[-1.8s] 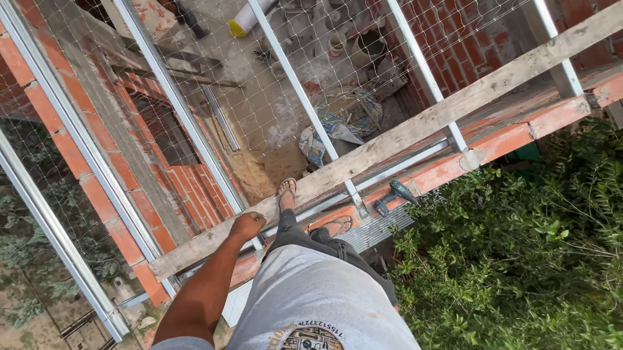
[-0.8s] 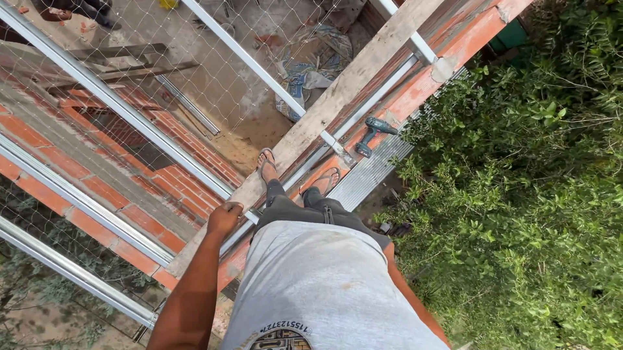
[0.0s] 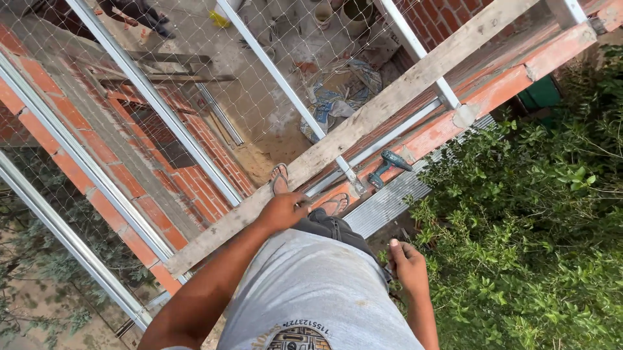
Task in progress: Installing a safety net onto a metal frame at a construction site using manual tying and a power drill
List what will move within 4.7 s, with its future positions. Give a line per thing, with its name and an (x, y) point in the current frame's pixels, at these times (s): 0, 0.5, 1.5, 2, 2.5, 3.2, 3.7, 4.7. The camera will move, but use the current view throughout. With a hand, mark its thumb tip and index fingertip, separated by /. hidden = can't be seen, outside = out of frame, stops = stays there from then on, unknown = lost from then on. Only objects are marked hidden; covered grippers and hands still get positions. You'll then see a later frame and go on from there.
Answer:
small metal driver bit: (394, 242) (355, 222) hidden hidden (207, 271) hidden hidden hidden
left hand: (307, 208)/(310, 202) (359, 230)/(363, 220) (247, 246)/(251, 254) (226, 249)/(228, 251) (214, 265)/(215, 264) (160, 265)/(166, 265) (153, 275)/(154, 275) (180, 277)/(185, 278)
right hand: (392, 240)/(389, 257) (364, 222)/(364, 234) (393, 242)/(398, 254) (364, 224)/(364, 230) (355, 201)/(358, 210) (349, 227)/(361, 234) (298, 222)/(306, 228) (301, 184)/(305, 191)

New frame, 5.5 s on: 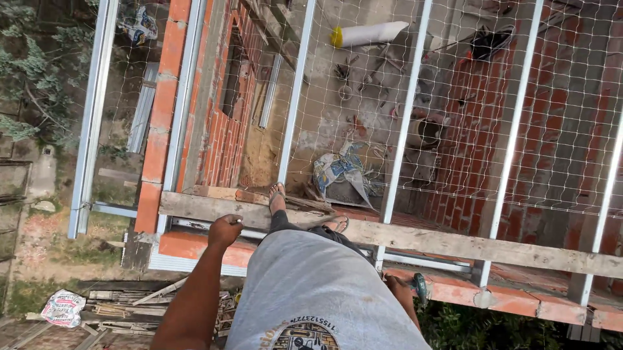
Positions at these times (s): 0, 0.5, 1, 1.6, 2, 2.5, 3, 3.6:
small metal driver bit: (237, 221) hidden hidden (253, 213) (256, 222) hidden hidden hidden
left hand: (242, 225)/(243, 219) (252, 206)/(249, 207) (254, 209)/(252, 211) (261, 214)/(262, 215) (265, 221)/(263, 222) (262, 223)/(258, 224) (255, 230)/(254, 229) (252, 228)/(252, 222)
right hand: (379, 284)/(382, 274) (391, 276)/(385, 285) (398, 276)/(394, 283) (398, 284)/(394, 292) (400, 284)/(396, 290) (393, 287)/(387, 293) (385, 289)/(388, 272) (384, 290)/(386, 273)

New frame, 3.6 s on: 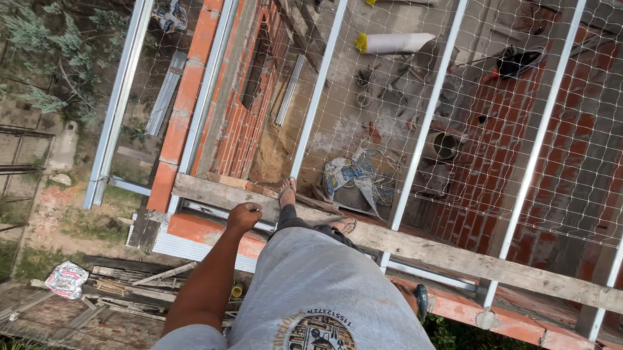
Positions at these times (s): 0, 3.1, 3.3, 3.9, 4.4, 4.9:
teal cordless drill: (421, 297) (388, 197) (374, 192) (385, 200) (361, 197) (292, 208)
small metal driver bit: hidden hidden (236, 274) (256, 301) (233, 349) outside
left hand: (260, 213)/(261, 207) (231, 246)/(231, 250) (241, 271)/(241, 276) (257, 296)/(260, 297) (231, 335)/(236, 338) (150, 344)/(155, 344)
right hand: (385, 292)/(389, 275) (391, 220)/(394, 216) (381, 211)/(382, 208) (389, 211)/(390, 207) (366, 208)/(367, 207) (305, 219)/(311, 217)

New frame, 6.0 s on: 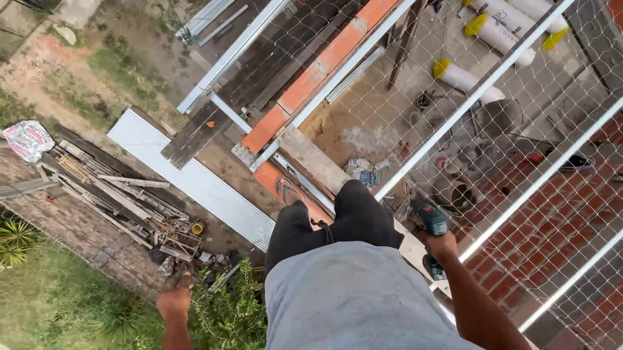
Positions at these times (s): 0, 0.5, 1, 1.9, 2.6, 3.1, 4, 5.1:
teal cordless drill: (431, 222) (406, 217) (393, 124) (472, 68) (439, 37) (457, 5) outside outside
left hand: (188, 272)/(188, 280) (94, 69)/(91, 64) outside outside outside outside outside outside
right hand: (421, 232)/(428, 238) (395, 222)/(397, 231) (383, 124)/(380, 128) (461, 64)/(455, 78) (430, 33)/(430, 38) outside/(444, 6) outside outside

